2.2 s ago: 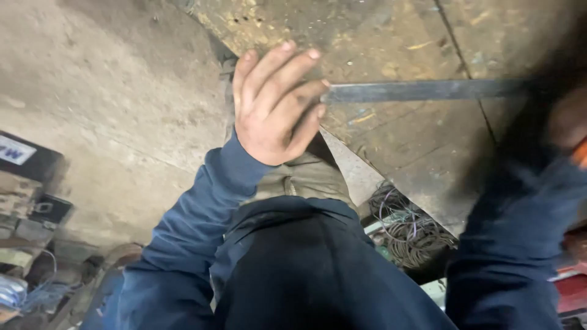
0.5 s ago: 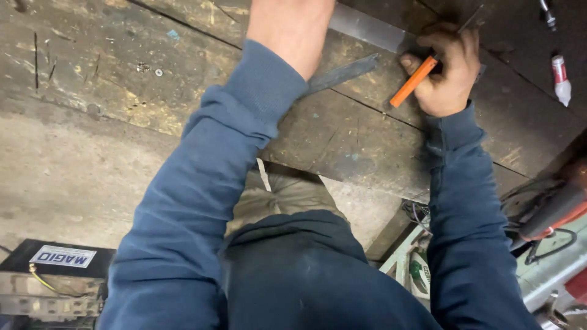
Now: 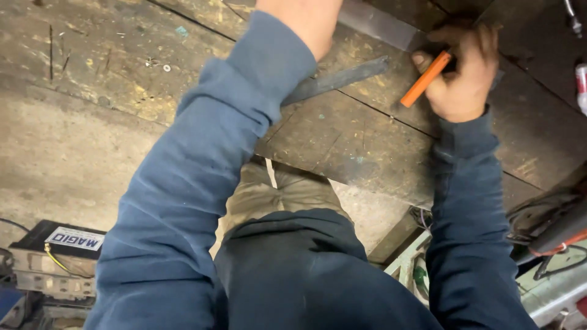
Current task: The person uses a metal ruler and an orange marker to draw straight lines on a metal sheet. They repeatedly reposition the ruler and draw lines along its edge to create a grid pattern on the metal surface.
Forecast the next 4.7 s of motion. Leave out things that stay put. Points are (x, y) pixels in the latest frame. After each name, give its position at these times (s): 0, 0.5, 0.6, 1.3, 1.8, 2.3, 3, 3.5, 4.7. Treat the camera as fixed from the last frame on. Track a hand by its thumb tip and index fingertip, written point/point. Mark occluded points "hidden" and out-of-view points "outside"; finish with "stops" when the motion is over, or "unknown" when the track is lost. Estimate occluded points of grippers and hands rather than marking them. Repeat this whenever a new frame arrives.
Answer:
orange-handled scriber: (440, 64) (436, 63) (423, 88) (307, 167) (275, 226) (286, 218) (288, 141) (287, 145) (286, 147)
steel ruler: (385, 27) (378, 38) (349, 72) (260, 157) (238, 190) (230, 202) (226, 204) (224, 201) (218, 201)
right hand: (418, 58)/(440, 40) (422, 66)/(437, 54) (407, 87)/(422, 77) (292, 163)/(290, 157) (260, 223)/(264, 211) (261, 221)/(260, 205) (260, 149)/(256, 120) (248, 145)/(254, 134) (250, 145)/(262, 130)

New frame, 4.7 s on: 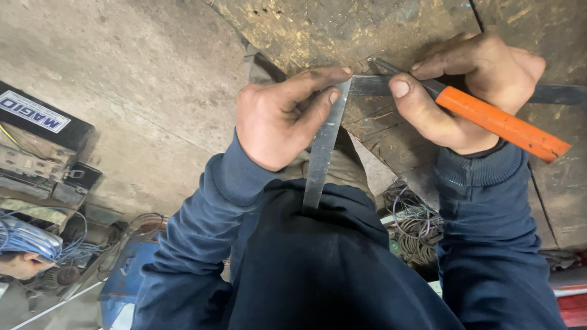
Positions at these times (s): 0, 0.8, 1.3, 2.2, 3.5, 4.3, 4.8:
orange-handled scriber: (470, 108) (386, 129) (379, 134) (383, 128) (526, 109) (470, 137) (454, 119)
steel ruler: (325, 145) (318, 144) (316, 141) (321, 137) (322, 140) (320, 135) (319, 126)
dark flat metal bar: (468, 90) (465, 83) (455, 78) (469, 77) (436, 75) (432, 70) (376, 59)
left hand: (332, 92)/(342, 71) (328, 86)/(336, 67) (332, 85)/(338, 59) (329, 97)/(329, 57) (332, 97)/(339, 56) stops
right hand: (405, 86)/(436, 71) (343, 112)/(344, 105) (345, 104)/(341, 105) (355, 102)/(348, 96) (516, 121)/(463, 62) (390, 105)/(422, 94) (377, 95)/(406, 92)

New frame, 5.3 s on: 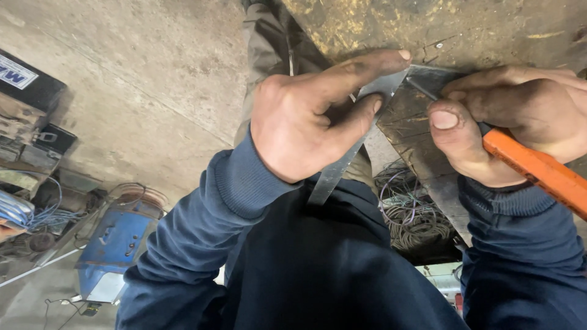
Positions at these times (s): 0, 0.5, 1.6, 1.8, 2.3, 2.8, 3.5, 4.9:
orange-handled scriber: (509, 153) (505, 153) (502, 154) (505, 157) (508, 159) (545, 156) (537, 171) outside
steel ruler: (353, 142) (354, 143) (352, 141) (354, 141) (354, 143) (355, 143) (264, 120) (304, 77)
dark flat metal bar: (445, 80) (442, 80) (438, 78) (441, 79) (443, 79) (453, 86) (496, 104) (423, 144)
left hand: (373, 97)/(389, 65) (370, 98)/(389, 64) (372, 99)/(375, 89) (372, 99)/(369, 96) (372, 99)/(377, 86) (365, 102)/(375, 77) (206, 61)/(156, 2) (407, 172)/(406, 146)
right hand: (434, 114)/(450, 108) (430, 112)/(446, 102) (431, 105)/(443, 116) (436, 106)/(447, 111) (441, 105)/(453, 106) (467, 109)/(467, 111) (508, 132)/(539, 132) (469, 114)/(540, 108)

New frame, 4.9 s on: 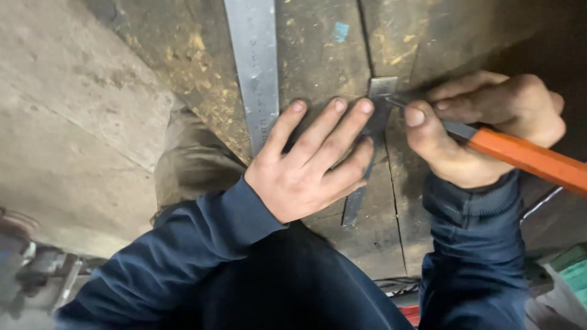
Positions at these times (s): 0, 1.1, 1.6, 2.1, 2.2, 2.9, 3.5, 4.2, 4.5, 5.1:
left hand: (353, 171)/(354, 144) (348, 151)/(350, 141) unknown
right hand: (407, 116)/(457, 114) (416, 103)/(456, 103) (413, 105)/(456, 105) (415, 105)/(449, 101) (412, 100)/(443, 101) (423, 101)/(441, 98) (428, 104)/(443, 100) (429, 105)/(445, 98) (433, 105)/(446, 102) (425, 98)/(456, 102)

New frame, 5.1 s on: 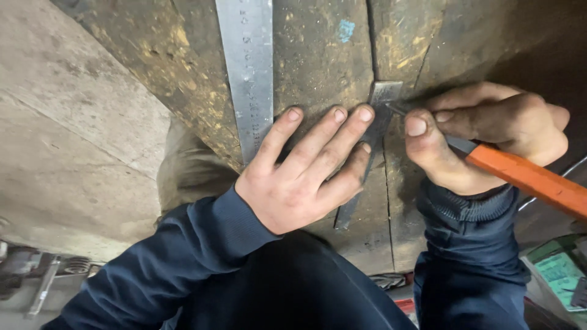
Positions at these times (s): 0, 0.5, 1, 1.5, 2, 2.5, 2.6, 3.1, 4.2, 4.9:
orange-handled scriber: (495, 161) (574, 154) (376, 257) (416, 269) (412, 230) (412, 239) (408, 242) (309, 241) (348, 215) (386, 209)
steel ruler: (249, 66) (249, 66) (249, 66) (249, 66) (249, 66) hidden hidden outside (297, 158) (375, 155)
dark flat metal bar: (365, 154) (365, 154) (395, 209) (467, 190) (454, 186) (421, 181) (410, 173) outside stops
left hand: (347, 166)/(351, 152) (365, 193)/(383, 153) (373, 204)/(431, 164) (367, 185)/(401, 167) (400, 173)/(440, 160) (397, 149)/(430, 140) (382, 139)/(424, 128) (251, 160)/(288, 175) (371, 163)/(397, 128) (404, 129)/(363, 113)
right hand: (413, 108)/(446, 111) (509, 139)/(513, 124) (371, 236)/(388, 235) (405, 254)/(416, 215) (403, 207)/(419, 200) (414, 225)/(414, 213) (413, 232)/(411, 220) (296, 227)/(316, 202) (339, 217)/(357, 203) (377, 184)/(413, 172)

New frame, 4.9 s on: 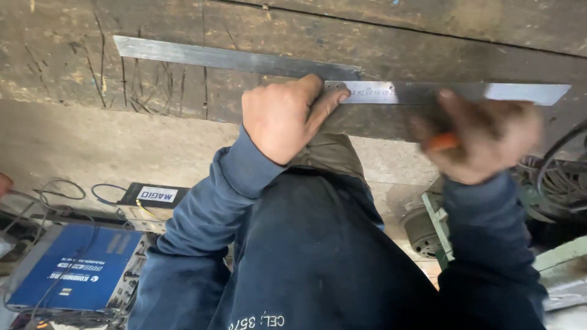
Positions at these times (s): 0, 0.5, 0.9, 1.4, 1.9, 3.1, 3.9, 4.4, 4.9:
orange-handled scriber: (444, 142) (454, 120) (465, 95) (372, 110) (366, 109) (390, 103) (391, 93) (497, 125) (410, 94)
steel ruler: (440, 93) (577, 157) (455, 89) (225, 89) (241, 76) (283, 58) (267, 62) (279, 61) (289, 60)
left hand: (344, 94)/(312, 104) (357, 176)/(365, 148) (390, 160)/(390, 145) (288, 91)/(293, 69) (293, 97)/(305, 73) (300, 96)/(329, 86) (302, 93)/(329, 81) (307, 93)/(335, 80) (312, 91)/(338, 81)
right hand: (422, 125)/(453, 95) (495, 177)/(507, 150) (430, 104)/(446, 105) (351, 102)/(365, 73) (358, 102)/(362, 82) (382, 99)/(386, 80) (383, 91)/(391, 83) (473, 106)/(481, 92) (391, 98)/(413, 88)

